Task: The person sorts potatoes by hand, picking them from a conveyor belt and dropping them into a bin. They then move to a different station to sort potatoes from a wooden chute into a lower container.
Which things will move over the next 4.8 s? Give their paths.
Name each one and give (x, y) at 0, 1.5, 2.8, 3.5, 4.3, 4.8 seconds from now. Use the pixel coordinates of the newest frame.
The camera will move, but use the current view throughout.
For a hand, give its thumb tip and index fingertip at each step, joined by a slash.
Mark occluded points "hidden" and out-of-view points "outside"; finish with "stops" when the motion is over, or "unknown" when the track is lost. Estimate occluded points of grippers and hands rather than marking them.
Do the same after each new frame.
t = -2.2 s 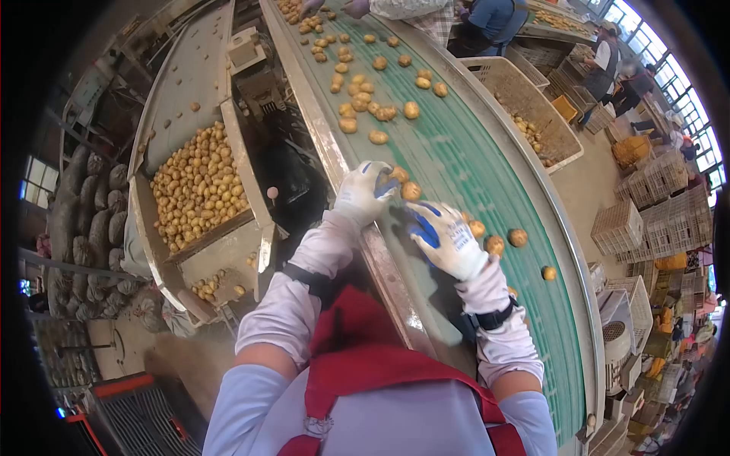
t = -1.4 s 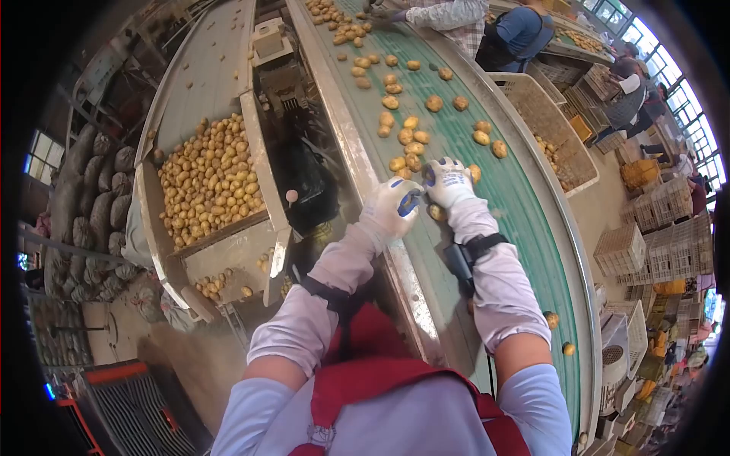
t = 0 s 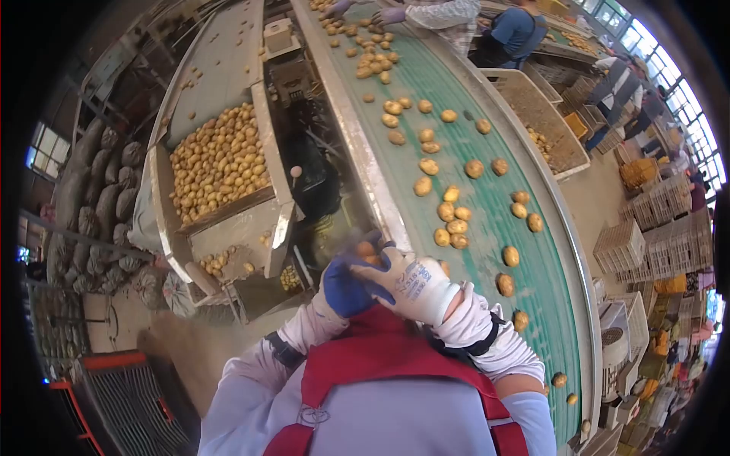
left hand: (345, 242)/(377, 233) (379, 127)/(391, 118) (376, 112)/(384, 102) (350, 75)/(351, 68) (309, 127)/(335, 127) (252, 235)/(257, 227)
right hand: (378, 291)/(357, 264) (430, 175)/(429, 153) (427, 195)/(423, 167) (366, 79)/(362, 71) (387, 134)/(385, 126) (338, 174)/(329, 151)

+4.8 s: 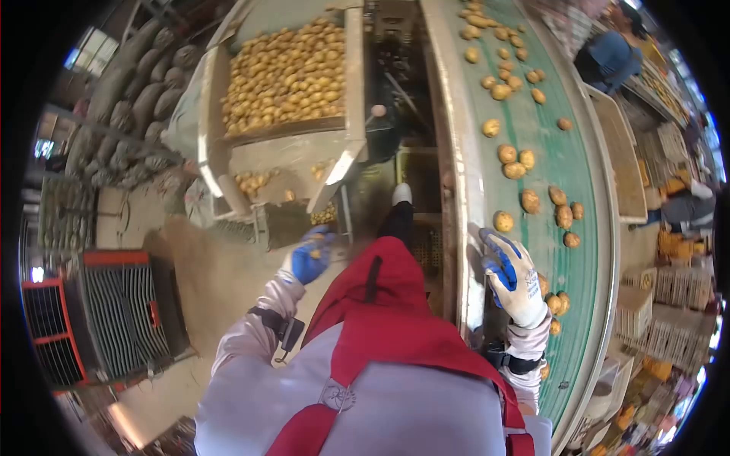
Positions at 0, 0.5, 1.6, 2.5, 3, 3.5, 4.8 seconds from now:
handful of small potatoes: hidden hidden hidden (476, 108) (483, 128) (349, 183) hidden
large oblong yellow potato: hidden hidden (502, 41) (502, 41) (534, 104) (521, 192) hidden
left hand: (313, 240)/(319, 227) (418, 158)/(422, 135) (501, 110)/(512, 102) (476, 92)/(490, 98) (487, 109)/(504, 119) (336, 168)/(357, 164) (445, 136)/(447, 119)
right hand: (482, 275)/(484, 238) (504, 220)/(510, 189) (521, 85)/(520, 73) (523, 103)/(522, 89) (535, 131)/(539, 106) (520, 143)/(532, 131) (539, 182)/(544, 171)

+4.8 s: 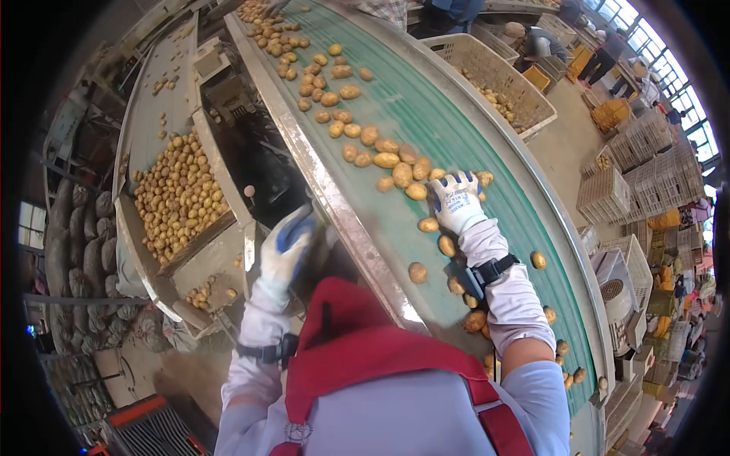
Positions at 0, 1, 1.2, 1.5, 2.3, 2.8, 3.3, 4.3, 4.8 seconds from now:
dark brown potato: (408, 154) (457, 225) (466, 255) (567, 89) hidden hidden hidden hidden hidden
small tan potato: hidden (396, 263) (363, 253) hidden hidden hidden hidden hidden hidden
left hand: (309, 236)/(304, 211) (404, 269)/(417, 251) (378, 263)/(387, 240) (360, 214)/(365, 191) (412, 268)/(437, 259) (340, 283)/(353, 260) (361, 189)/(374, 173) (346, 194)/(355, 180) (353, 167)/(365, 150)
right hand: (434, 204)/(433, 188) (454, 240)/(456, 211) (461, 270)/(469, 237) (558, 103)/(579, 88) (437, 249)/(429, 224) (378, 162)/(377, 138) (395, 172)/(389, 161) (377, 171)/(357, 153) (455, 226)/(443, 203)

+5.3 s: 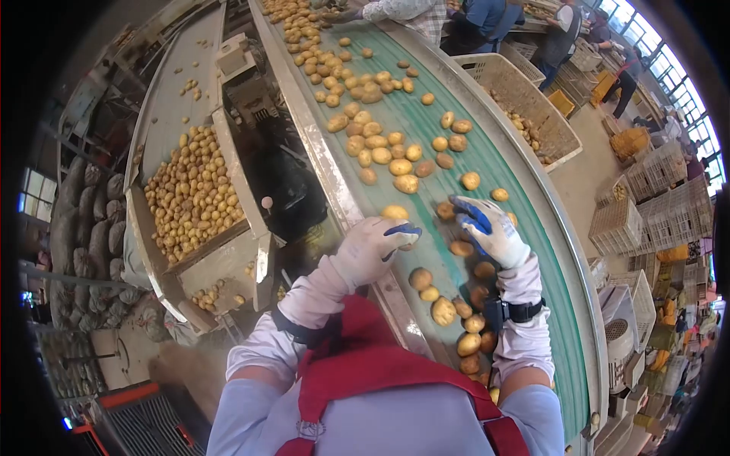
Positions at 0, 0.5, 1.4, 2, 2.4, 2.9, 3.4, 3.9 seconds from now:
handful of small potatoes: hidden hidden hidden hidden hidden hidden (376, 245) (366, 279)
left hand: (392, 248)/(414, 236) (393, 246)/(413, 235) (370, 276)/(392, 248) (280, 322)/(290, 319) (377, 192)/(386, 171) (436, 203)/(439, 204) (376, 244)/(391, 229) (338, 256)/(376, 241)
right hand: (462, 224)/(456, 199) (407, 204)/(395, 188) (401, 264)/(391, 229) (392, 225)/(382, 215) (457, 279)/(449, 259) (467, 180)/(451, 170) (385, 187)/(385, 164) (384, 221)/(375, 200)

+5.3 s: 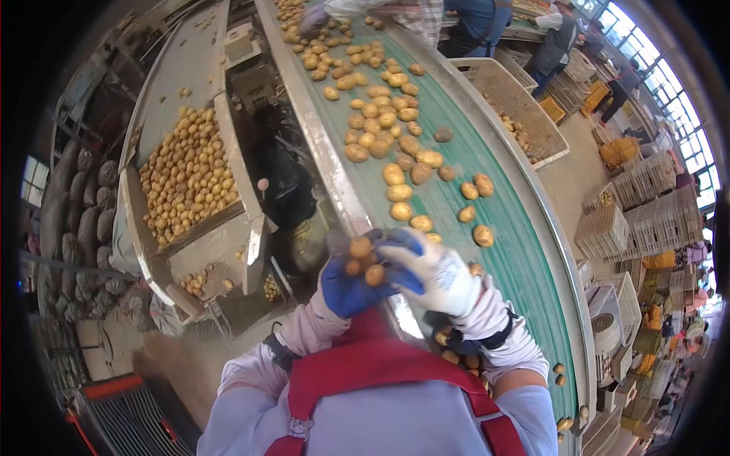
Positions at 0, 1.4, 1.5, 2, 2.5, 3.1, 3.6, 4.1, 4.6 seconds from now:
handful of small potatoes: hidden hidden hidden hidden hidden hidden hidden (394, 297) (240, 313)
left hand: (340, 239)/(378, 234) (425, 277)/(441, 254) (420, 297)/(439, 278) (392, 234)/(399, 215) (394, 239)/(401, 218) (446, 247)/(458, 235) (459, 280)/(476, 272) (394, 273)/(413, 265) (224, 306)/(235, 304)
right hand: (396, 280)/(387, 249) (458, 295)/(451, 266) (484, 277)/(481, 250) (433, 238)/(423, 212) (577, 130)/(598, 110) (501, 268)/(502, 248) (503, 226)/(505, 205) (424, 310)/(413, 266) (495, 249)/(507, 234)

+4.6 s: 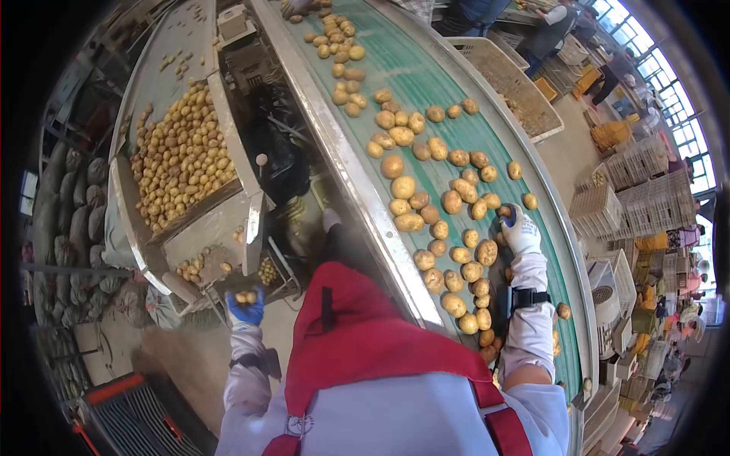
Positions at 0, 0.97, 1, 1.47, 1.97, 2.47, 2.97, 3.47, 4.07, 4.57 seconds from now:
handful of small potatoes: hidden hidden hidden hidden (357, 243) (363, 236) (370, 230) (376, 223) hidden hidden
left hand: (229, 292)/(239, 289) (404, 178)/(405, 175) (409, 185)/(409, 183) (412, 246)/(427, 221) (350, 226)/(368, 214) (378, 179)/(387, 171) (419, 211)/(425, 196) (361, 217)/(388, 201) (246, 282)/(258, 280) (358, 144)/(356, 119)
right hand: (501, 220)/(511, 206) (428, 159)/(420, 145) (425, 156)/(417, 142) (398, 184)/(386, 175) (418, 198)/(410, 165) (405, 179)/(400, 158) (450, 204)/(453, 184) (420, 229)/(409, 193) (445, 247)/(438, 213) (433, 200)/(433, 170)

